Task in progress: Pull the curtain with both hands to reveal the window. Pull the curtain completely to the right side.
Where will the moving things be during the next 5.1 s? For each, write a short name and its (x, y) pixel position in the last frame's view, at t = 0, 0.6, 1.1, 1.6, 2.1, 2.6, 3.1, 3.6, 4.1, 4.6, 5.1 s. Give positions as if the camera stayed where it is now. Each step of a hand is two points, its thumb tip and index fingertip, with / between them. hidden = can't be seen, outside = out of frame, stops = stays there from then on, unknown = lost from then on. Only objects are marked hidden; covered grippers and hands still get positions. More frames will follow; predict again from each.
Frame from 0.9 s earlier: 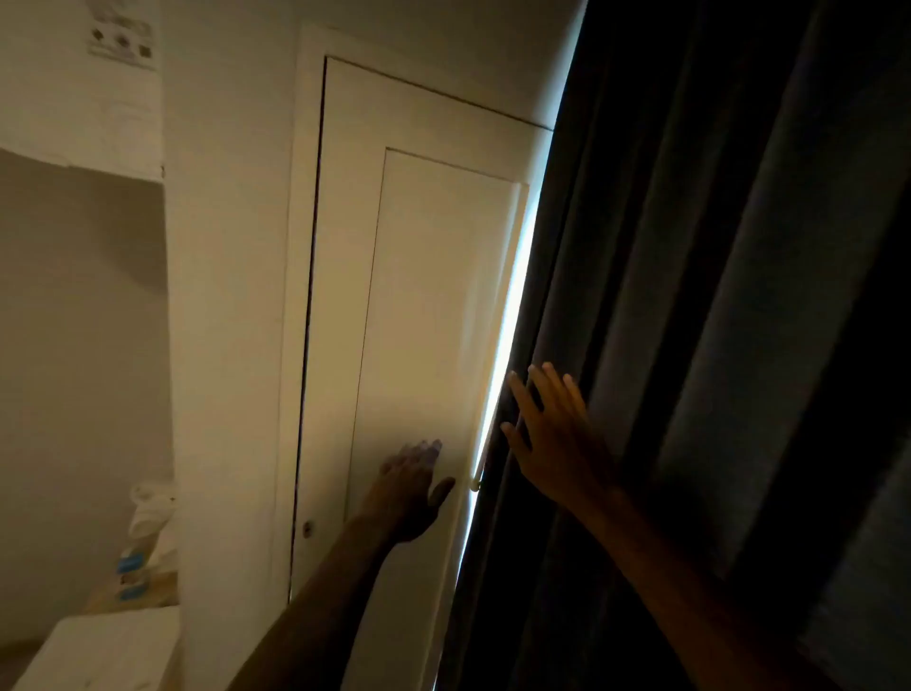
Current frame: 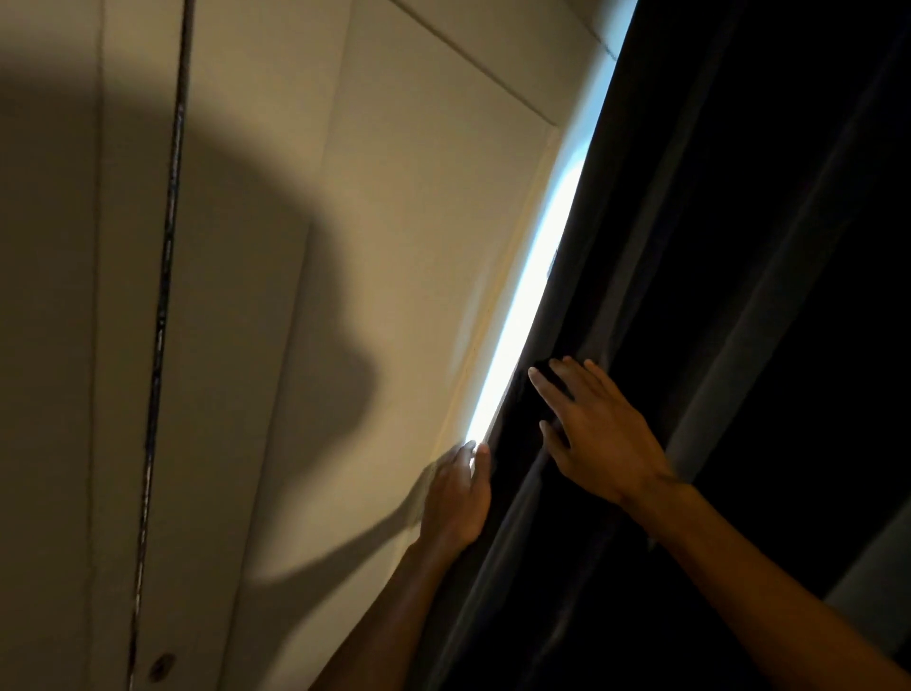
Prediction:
dark gray curtain: (726, 342) (741, 325) (798, 341) (811, 396) outside outside hidden hidden hidden hidden hidden
left hand: (482, 444)/(483, 449) (492, 460)/(490, 472) (501, 493)/(495, 510) (529, 540)/(535, 553) (668, 652)/(655, 639) outside outside unknown
right hand: (538, 419)/(531, 364) (523, 394)/(509, 325) (528, 398)/(539, 358) (570, 427)/(588, 374) (808, 542)/(851, 457) outside unknown

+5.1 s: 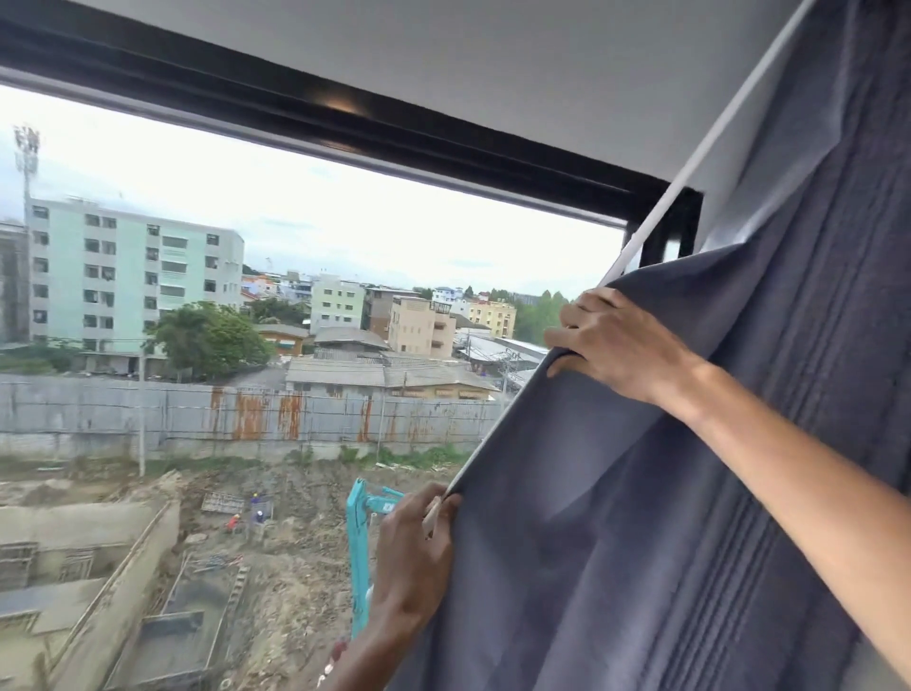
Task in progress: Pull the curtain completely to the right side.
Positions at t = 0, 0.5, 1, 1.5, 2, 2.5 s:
dark gray curtain: (705, 413) (790, 359) (787, 413) (774, 405) (798, 397) (790, 436)
white curtain wand: (622, 262) (721, 268) (709, 306) (703, 318) (663, 416) (641, 420)
left hand: (454, 496)/(461, 505) (564, 502)/(567, 508) (579, 518)/(579, 522) (565, 558)/(572, 563) (571, 577)/(581, 579) (494, 562)/(489, 524)
right hand: (550, 367)/(561, 350) (643, 385)/(657, 371) (647, 411)/(660, 385) (637, 445)/(647, 407) (637, 482)/(644, 445) (611, 491)/(588, 456)

